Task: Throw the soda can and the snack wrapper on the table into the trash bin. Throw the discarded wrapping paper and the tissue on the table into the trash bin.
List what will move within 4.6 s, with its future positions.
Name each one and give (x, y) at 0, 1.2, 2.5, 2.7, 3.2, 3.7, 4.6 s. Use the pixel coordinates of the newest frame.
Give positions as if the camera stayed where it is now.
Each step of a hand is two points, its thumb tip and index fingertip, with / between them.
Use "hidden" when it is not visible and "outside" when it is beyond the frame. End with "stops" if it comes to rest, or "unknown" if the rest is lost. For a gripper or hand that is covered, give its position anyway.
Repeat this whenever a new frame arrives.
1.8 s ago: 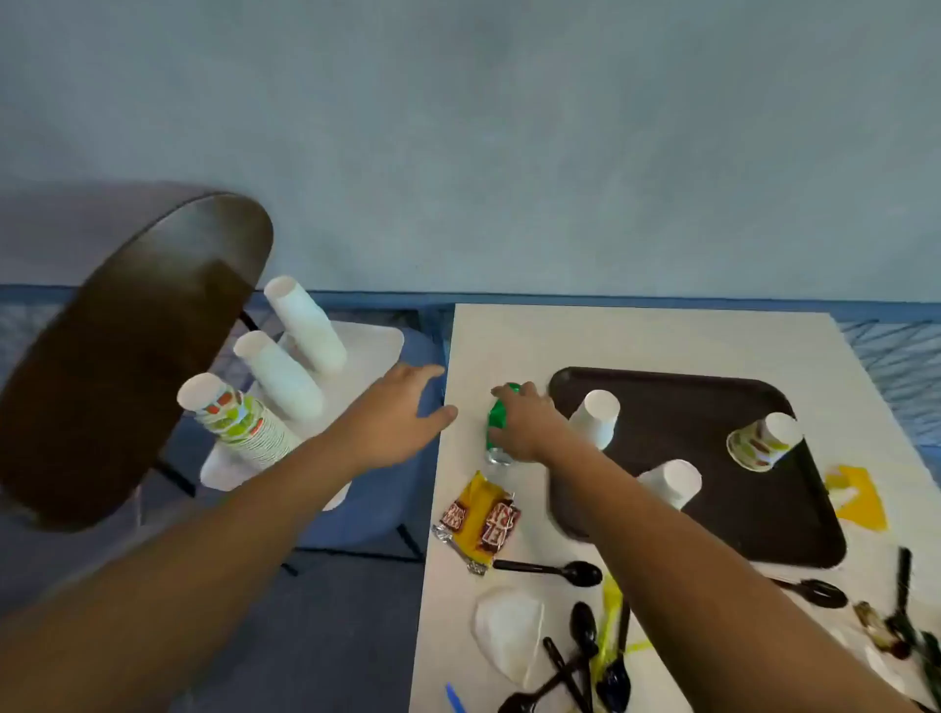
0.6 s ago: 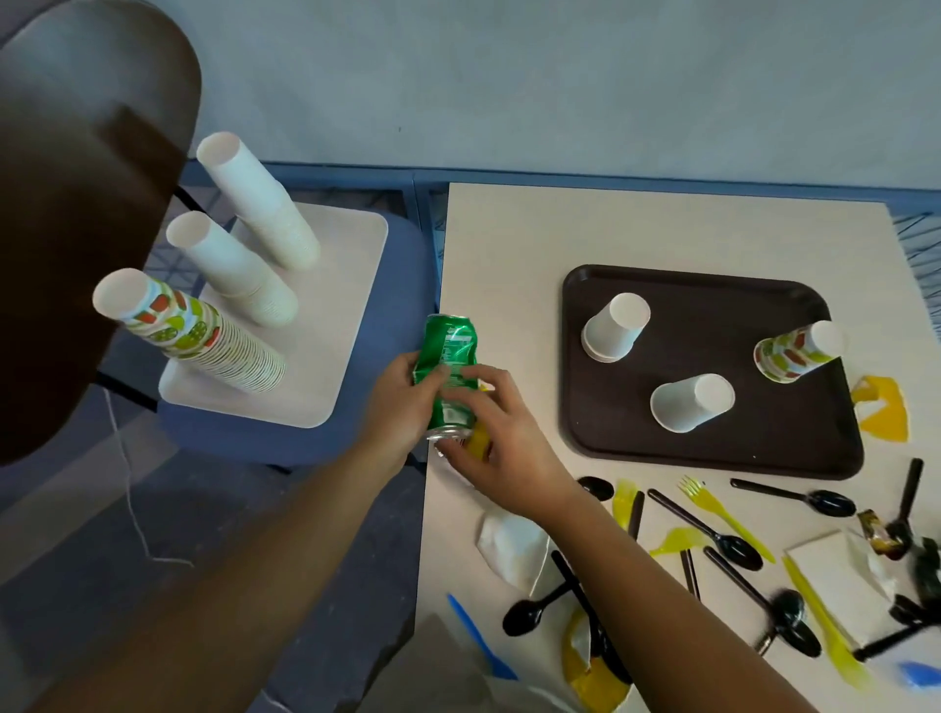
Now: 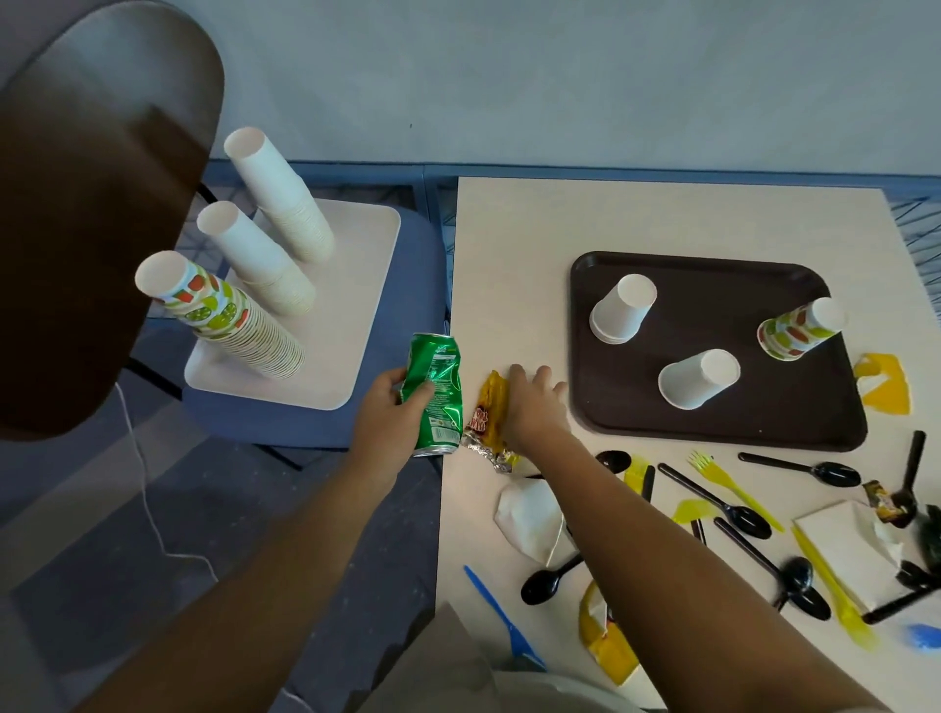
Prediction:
green soda can: (435, 393) outside outside outside outside outside outside
yellow and red snack wrapper: (490, 418) (880, 712) outside outside outside outside outside
left hand: (427, 381)/(417, 369) outside/(715, 666) outside outside outside outside outside
right hand: (517, 421)/(517, 381) (935, 711)/outside outside outside outside outside outside

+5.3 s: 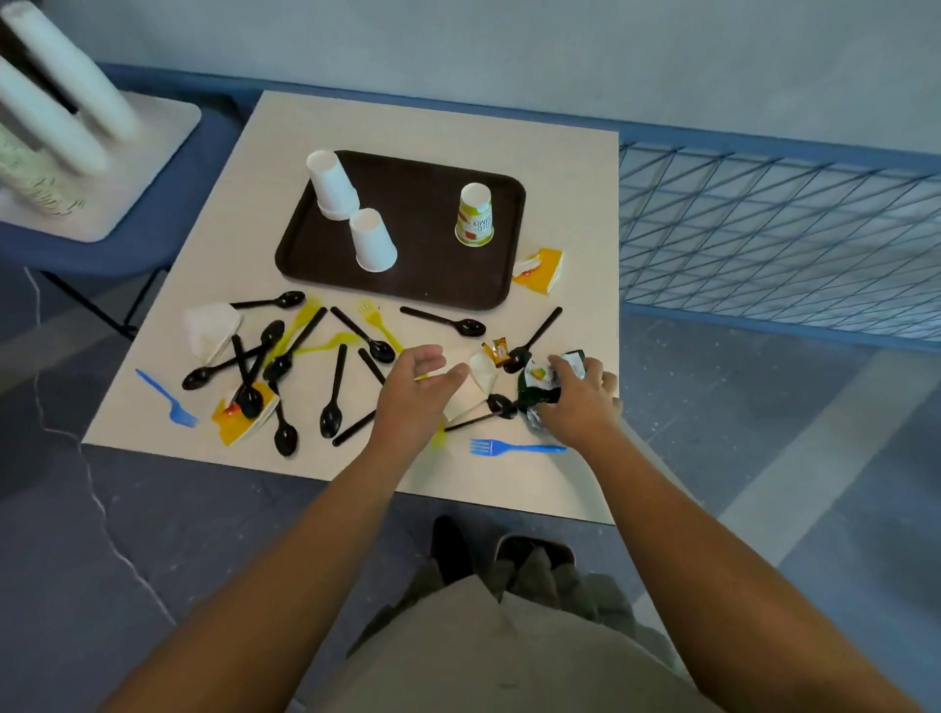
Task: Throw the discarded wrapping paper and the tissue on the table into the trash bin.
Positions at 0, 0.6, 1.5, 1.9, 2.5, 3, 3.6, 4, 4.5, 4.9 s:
green and silver foil bag: (550, 388) (556, 405) (506, 334) (453, 327) (450, 313) (442, 303) (444, 304) (424, 317) (418, 324) (434, 394)
flattened yellow paper cup: (538, 271) (538, 271) (538, 271) (538, 271) (538, 264) (545, 260) (496, 332) (483, 334) (505, 319) (554, 399)
left hand: (462, 364)/(443, 352) (471, 358)/(456, 350) (496, 333)/(491, 327) (437, 320)/(439, 315) (428, 303)/(432, 293) (419, 294)/(425, 283) (425, 298)/(429, 289) (405, 315)/(407, 302) (398, 325)/(402, 313) (415, 407)/(416, 383)
right hand: (539, 405)/(555, 358) (565, 395)/(571, 362) (523, 324)/(544, 326) (541, 286)/(552, 279) (535, 291)/(531, 255) (557, 269)/(554, 249) (495, 320)/(506, 339) (475, 326)/(490, 345) (500, 318)/(505, 324) (556, 393)/(555, 390)

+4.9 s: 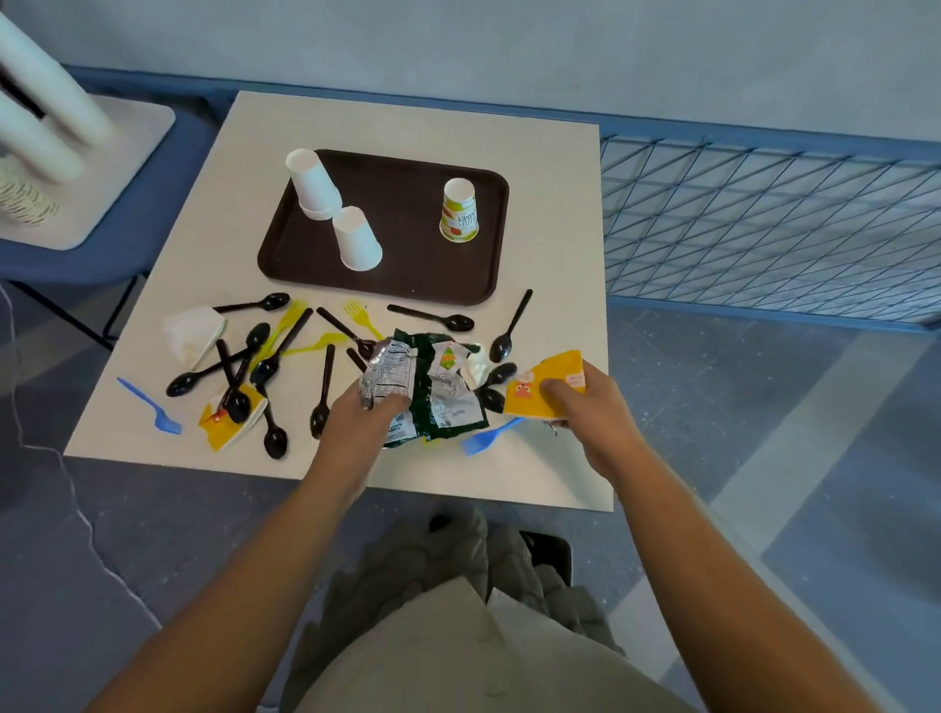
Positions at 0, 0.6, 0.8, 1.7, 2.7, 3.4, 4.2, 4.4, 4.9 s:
green and silver foil bag: (423, 387) (536, 619) (548, 635) (529, 580) (505, 597) stops
flattened yellow paper cup: (544, 387) (646, 624) (631, 636) (535, 584) (519, 591) stops
flattened white paper cup: (476, 368) (476, 368) (476, 368) (476, 368) (476, 368) (476, 368) (443, 369) (444, 338) (406, 286)
left hand: (405, 401)/(405, 376) (521, 632)/(506, 584) (526, 643)/(516, 597) (527, 590)/(506, 560) (455, 499)/(428, 449) (396, 352)/(387, 319) (388, 324)/(378, 301) (398, 317)/(382, 298) (390, 297)/(385, 297)
right hand: (545, 381)/(545, 378) (650, 625)/(656, 612) (639, 638)/(650, 624) (549, 588)/(561, 566) (498, 483)/(502, 445) (467, 371)/(484, 348) (475, 371)/(475, 371) (475, 358)/(473, 353) (461, 328)/(452, 314)

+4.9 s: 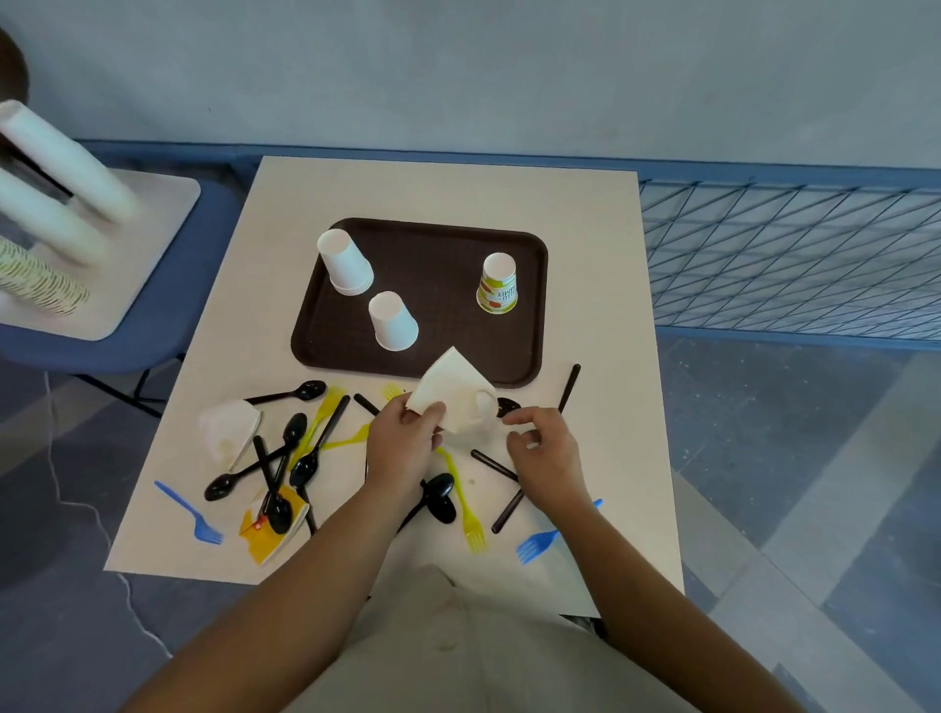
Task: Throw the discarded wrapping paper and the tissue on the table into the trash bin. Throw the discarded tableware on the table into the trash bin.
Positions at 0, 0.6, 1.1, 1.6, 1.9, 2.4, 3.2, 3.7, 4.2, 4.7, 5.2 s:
flattened white paper cup: (454, 393) (443, 394) (431, 390) (408, 400) (406, 405) (388, 423) (316, 643) outside outside outside (608, 689)
black plastic spoon: (565, 398) (564, 423) (533, 396) (473, 393) (480, 398) (500, 382) (446, 565) outside outside outside hidden
black plastic spoon: (501, 406) (501, 406) (501, 406) (470, 403) (477, 414) (478, 434) (440, 635) outside outside outside hidden
left hand: (438, 406)/(432, 403) (427, 393)/(422, 404) (412, 395)/(410, 394) (394, 401)/(386, 419) (392, 405)/(389, 416) (374, 427)/(372, 434) (291, 646)/(287, 644) outside outside outside (599, 705)/(574, 674)
right hand: (515, 435)/(506, 421) (586, 408)/(569, 394) (557, 399)/(559, 402) (486, 421)/(481, 400) (499, 415)/(494, 416) (481, 418)/(494, 412) (435, 625)/(422, 645) outside outside outside (636, 712)/(638, 688)

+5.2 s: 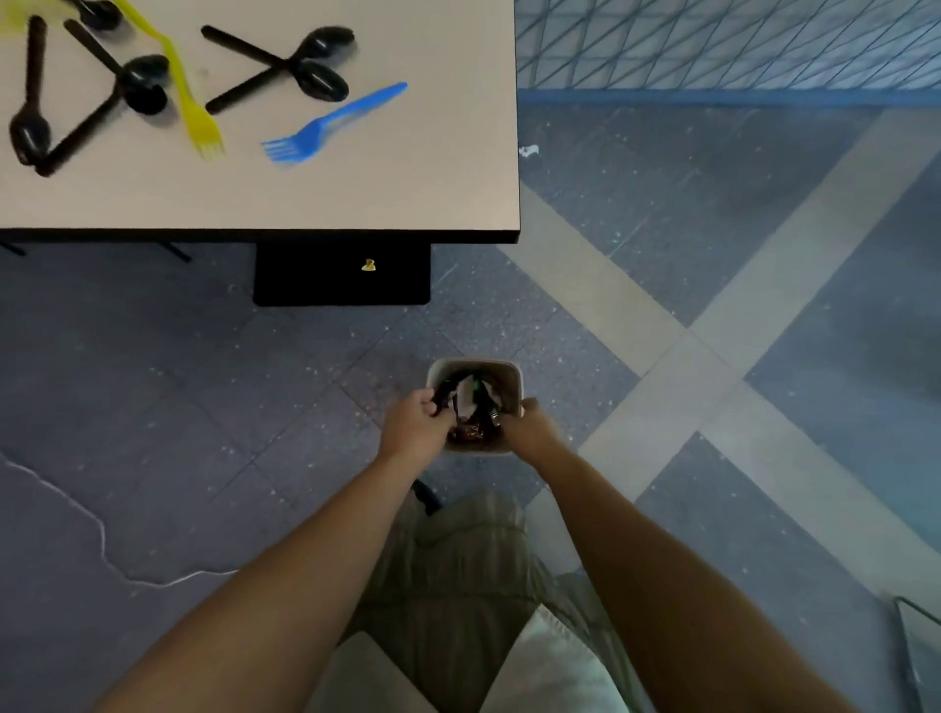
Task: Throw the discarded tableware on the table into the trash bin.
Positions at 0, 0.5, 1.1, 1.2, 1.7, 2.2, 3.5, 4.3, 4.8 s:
blue plastic fork: (332, 123) (332, 123) (332, 123) (332, 123) (329, 134) (342, 114) (257, 24) outside outside
black plastic spoon: (282, 68) (282, 68) (282, 68) (282, 68) (282, 68) (292, 55) (178, 16) (248, 120) outside
black plastic spoon: (276, 62) (276, 62) (276, 62) (276, 62) (276, 62) (276, 62) (265, 59) outside outside
yellow plastic fork: (187, 100) (187, 100) (187, 100) (187, 100) (187, 100) (187, 100) (187, 100) (220, 122) outside
black plastic spoon: (116, 68) (116, 68) (116, 68) (116, 68) (116, 68) (116, 68) (116, 68) (116, 68) outside
left hand: (453, 408)/(432, 390) (356, 353)/(338, 314) outside outside outside (236, 55)/(254, 43) (118, 33)/(133, 20) (181, 81)/(213, 92) (174, 2)/outside
right hand: (503, 421)/(514, 407) (463, 369)/(464, 336) (257, 155)/(239, 101) (270, 138)/(265, 87) (368, 116)/(351, 94) (375, 99)/(366, 92) (272, 37)/(284, 39) outside outside

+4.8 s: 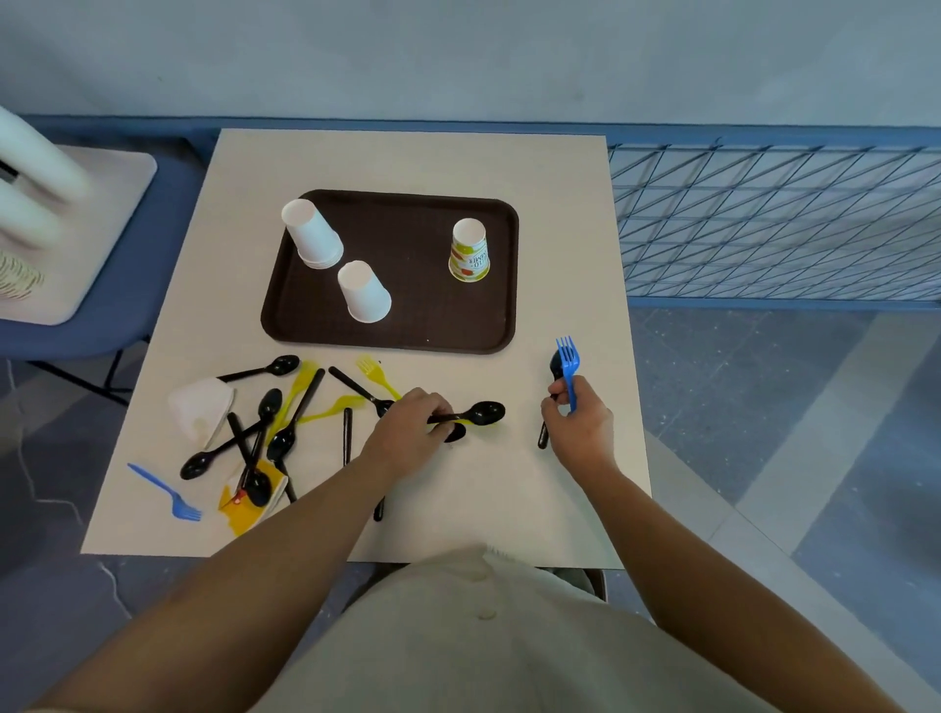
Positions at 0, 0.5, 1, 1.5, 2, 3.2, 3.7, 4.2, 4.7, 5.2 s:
blue plastic fork: (569, 372) (535, 367) (510, 370) (472, 434) (436, 534) (646, 679) (598, 634) hidden hidden hidden
black plastic spoon: (468, 416) (457, 375) (456, 359) (420, 402) (368, 499) (586, 680) (568, 626) hidden hidden hidden
black plastic spoon: (551, 398) (526, 371) (499, 380) (463, 449) (428, 554) hidden hidden hidden hidden hidden
yellow plastic fork: (459, 419) (453, 364) (454, 350) (413, 408) (370, 512) (578, 682) (577, 628) hidden hidden hidden
black plastic spoon: (438, 428) (440, 394) (472, 417) (443, 472) (412, 584) hidden hidden hidden hidden hidden
left hand: (448, 426)/(451, 421) (442, 381)/(437, 375) (457, 370)/(457, 373) (425, 416)/(427, 430) (361, 529)/(381, 535) outside (578, 645)/(564, 640) (608, 697)/(580, 638) outside/(511, 655) (349, 601)/(322, 551)
right hand: (552, 398)/(553, 388) (535, 392)/(533, 389) (505, 398)/(500, 410) (445, 457)/(452, 477) (422, 555)/(416, 565) outside (597, 647)/(600, 647) (610, 687)/(612, 651) (574, 693)/(567, 641) (388, 576)/(389, 540)

